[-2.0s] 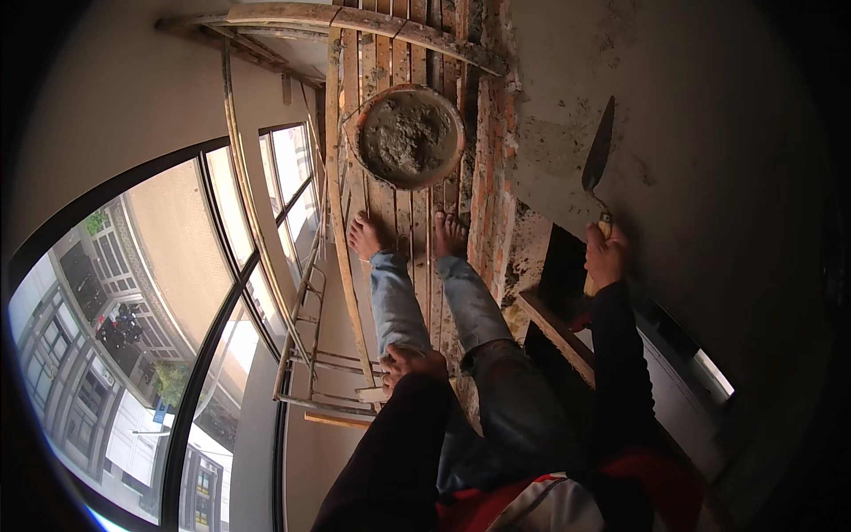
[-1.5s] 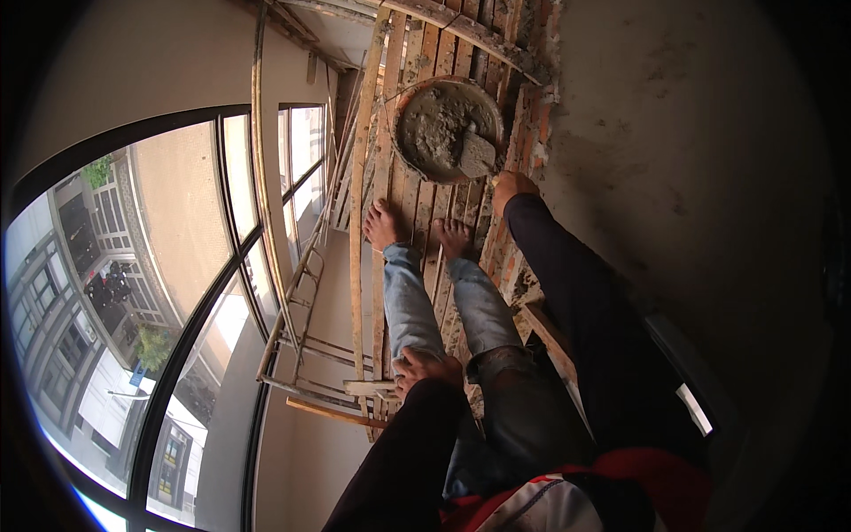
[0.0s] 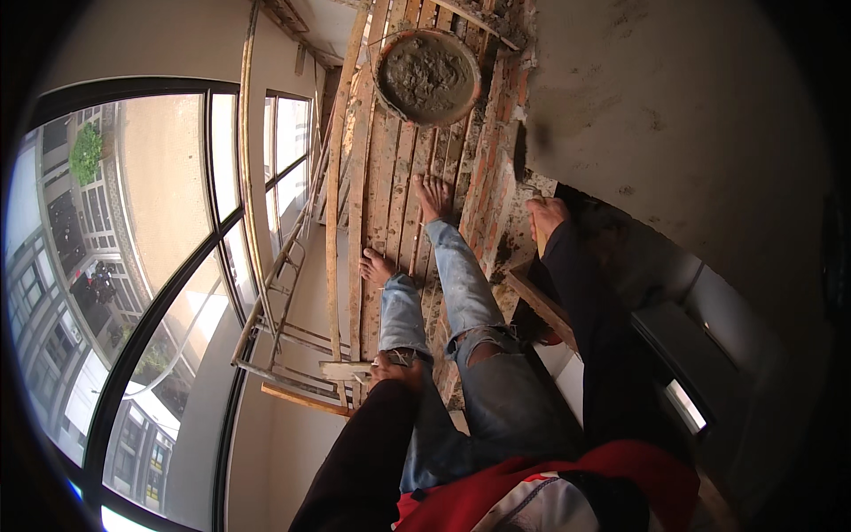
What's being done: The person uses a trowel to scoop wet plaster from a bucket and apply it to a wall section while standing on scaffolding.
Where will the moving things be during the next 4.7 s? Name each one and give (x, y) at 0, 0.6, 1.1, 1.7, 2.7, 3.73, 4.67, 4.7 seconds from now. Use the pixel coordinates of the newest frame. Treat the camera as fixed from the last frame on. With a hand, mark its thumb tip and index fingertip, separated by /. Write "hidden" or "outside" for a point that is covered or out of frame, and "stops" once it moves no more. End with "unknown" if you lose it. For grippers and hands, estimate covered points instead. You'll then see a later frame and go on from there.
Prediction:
pointed metal trowel with wooden handle: (520, 162) (519, 135) (592, 150) (519, 169) (573, 181) (441, 82) (451, 102) (453, 101)
left hand: (415, 366)/(376, 354) (413, 380)/(383, 371) (422, 373)/(388, 361) (421, 374)/(386, 363) (415, 371)/(381, 359) (435, 368)/(403, 364) stops
right hand: (527, 203)/(531, 213) (512, 162)/(515, 170) (567, 197)/(573, 200) (527, 207)/(529, 214) (558, 246)/(572, 243) (461, 104)/(471, 108) (476, 142)/(489, 138) (475, 140)/(491, 135)

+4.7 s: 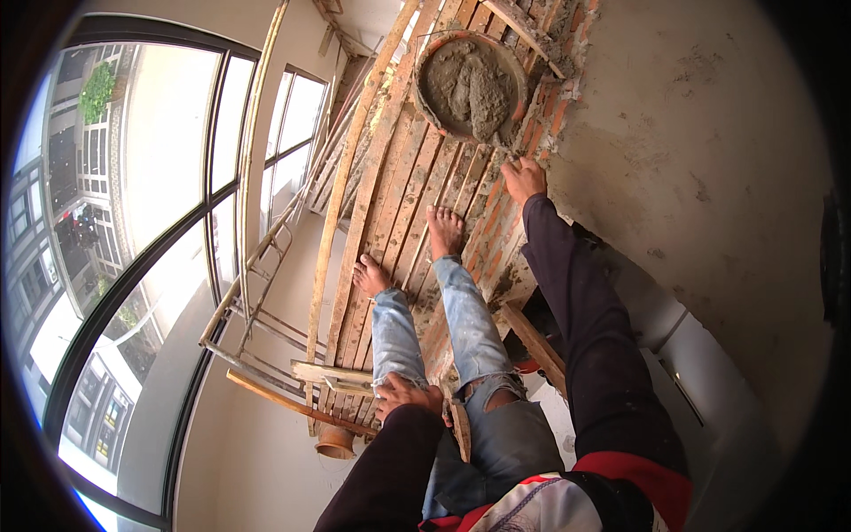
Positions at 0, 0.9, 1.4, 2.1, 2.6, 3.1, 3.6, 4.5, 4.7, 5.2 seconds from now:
pointed metal trowel with wooden handle: (489, 117) (638, 288) (541, 192) (493, 130) (468, 117) (741, 230) (540, 112) (462, 101) (518, 104) (522, 121)
left hand: (424, 390)/(393, 385) (332, 390)/(320, 381) (424, 390)/(402, 373) (519, 372)/(485, 358) (511, 374)/(468, 344) (426, 372)/(400, 349) (506, 349)/(462, 323) (519, 334)/(472, 312) (518, 336)/(473, 313) (527, 331)/(477, 311)
right hand: (505, 164)/(520, 161) (635, 340)/(629, 353) (555, 249)/(564, 251) (506, 172)/(517, 171) (517, 198)/(530, 201) (699, 283)/(695, 296) (552, 152)/(562, 148) (504, 157)/(515, 161) (549, 155)/(547, 166) (545, 163)/(555, 162)

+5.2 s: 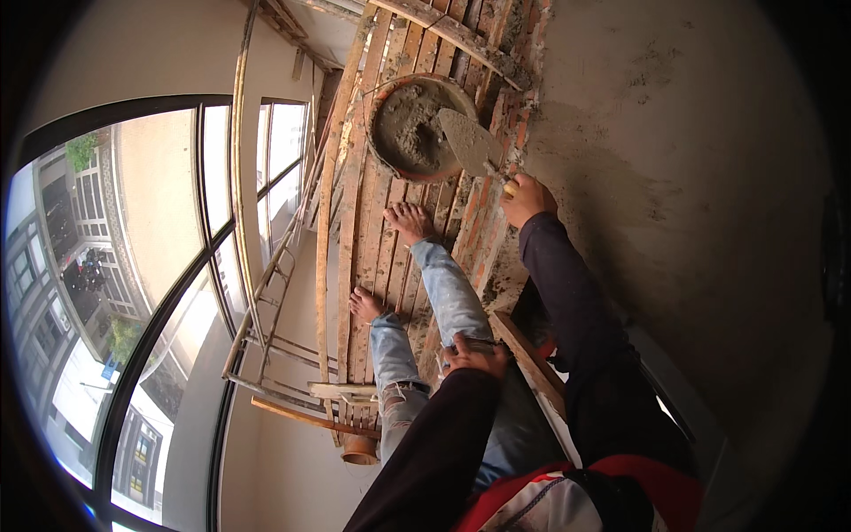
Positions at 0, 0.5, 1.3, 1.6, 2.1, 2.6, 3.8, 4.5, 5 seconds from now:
pointed metal trowel with wooden handle: (476, 150) (454, 149) (572, 161) (614, 129) (446, 156) (437, 131) (450, 144) (416, 133) (621, 103)
right hand: (503, 190)/(514, 185) (475, 199)/(488, 186) (576, 205)/(578, 215) (600, 206)/(604, 212) (467, 185)/(475, 170) (466, 176)/(478, 166) (473, 175)/(478, 169) (468, 190)/(482, 188) (602, 151)/(602, 158)

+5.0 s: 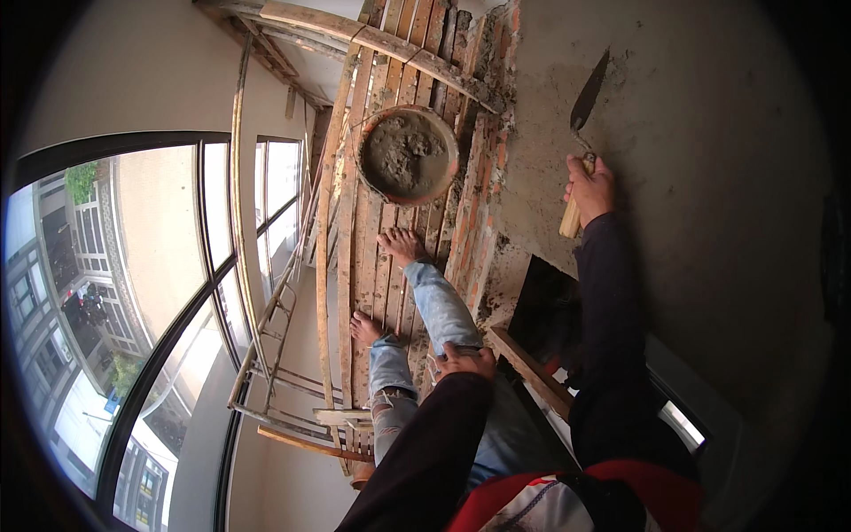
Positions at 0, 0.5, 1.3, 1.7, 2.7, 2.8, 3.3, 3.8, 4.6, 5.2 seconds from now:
pointed metal trowel with wooden handle: (582, 110) (442, 83) (469, 109) (480, 123) (451, 174) (457, 194) (446, 230) (442, 197) (448, 165) (429, 174)
left hand: (482, 354)/(445, 345) (482, 374)/(443, 358) unknown
right hand: (569, 157)/(571, 164) (454, 110)/(463, 114) (475, 135)/(479, 147) (483, 144)/(480, 157) (450, 205)/(439, 215) (454, 222)/(442, 232) (447, 258)/(438, 270) (460, 226)/(462, 233) (464, 180)/(476, 181) (451, 214)/(464, 216)

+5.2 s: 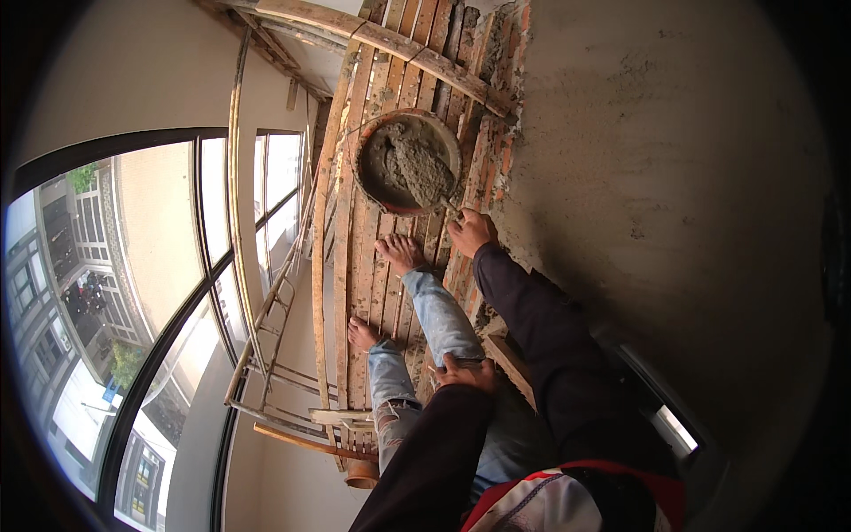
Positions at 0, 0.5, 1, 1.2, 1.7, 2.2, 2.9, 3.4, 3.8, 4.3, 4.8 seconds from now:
pointed metal trowel with wooden handle: (429, 181) (432, 96) (478, 154) (454, 159) (440, 175) (377, 87) (475, 147) (433, 179) (421, 166) (623, 69) (467, 180)
left hand: (485, 363)/(445, 358) (482, 363)/(443, 356) (485, 369)/(454, 354) (486, 366)/(452, 350) (485, 362)/(449, 356) (482, 363)/(447, 358) (492, 367)/(474, 360) (493, 366)/(461, 355) (481, 355)/(461, 349) (481, 351)/(438, 351) (484, 361)/(448, 355)
right hand: (451, 225)/(465, 226) (474, 138)/(479, 149) (507, 190)/(518, 180) (473, 192)/(481, 179) (469, 215)/(476, 206) (436, 139)/(445, 135) (499, 183)/(506, 177) (455, 218)/(469, 207) (448, 206)/(464, 193) (603, 109)/(606, 119) (489, 211)/(495, 205)

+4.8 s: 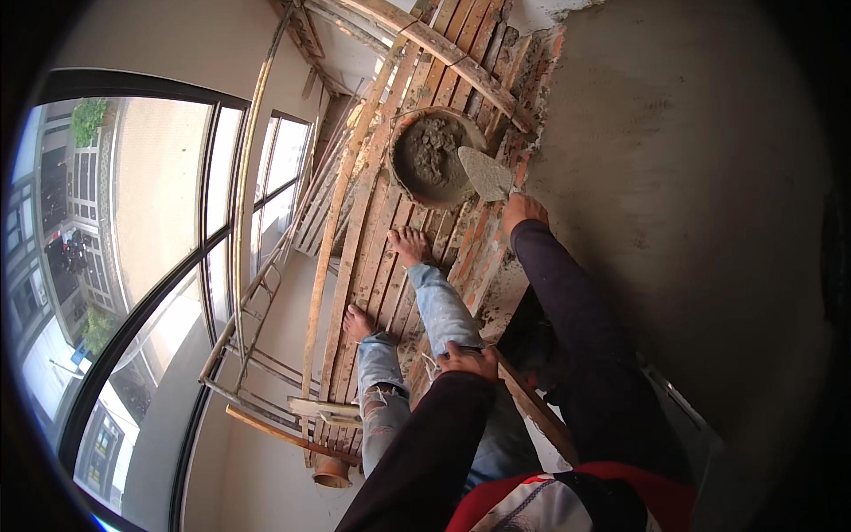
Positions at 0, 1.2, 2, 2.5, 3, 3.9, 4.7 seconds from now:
pointed metal trowel with wooden handle: (489, 180) (644, 128) (475, 166) (456, 176) (450, 204) (484, 168) (453, 164)
left hand: (485, 353)/(449, 345) (323, 390)/(310, 383) (490, 388)/(453, 367) (498, 375)/(459, 351) (482, 370)/(450, 349) (346, 282)/(337, 279) (348, 282)/(338, 279)
right hand: (507, 211)/(511, 207) (642, 169)/(639, 178) (480, 192)/(492, 190) (469, 217)/(482, 211) (503, 262)/(504, 257) (491, 194)/(500, 192) (473, 219)/(483, 223)

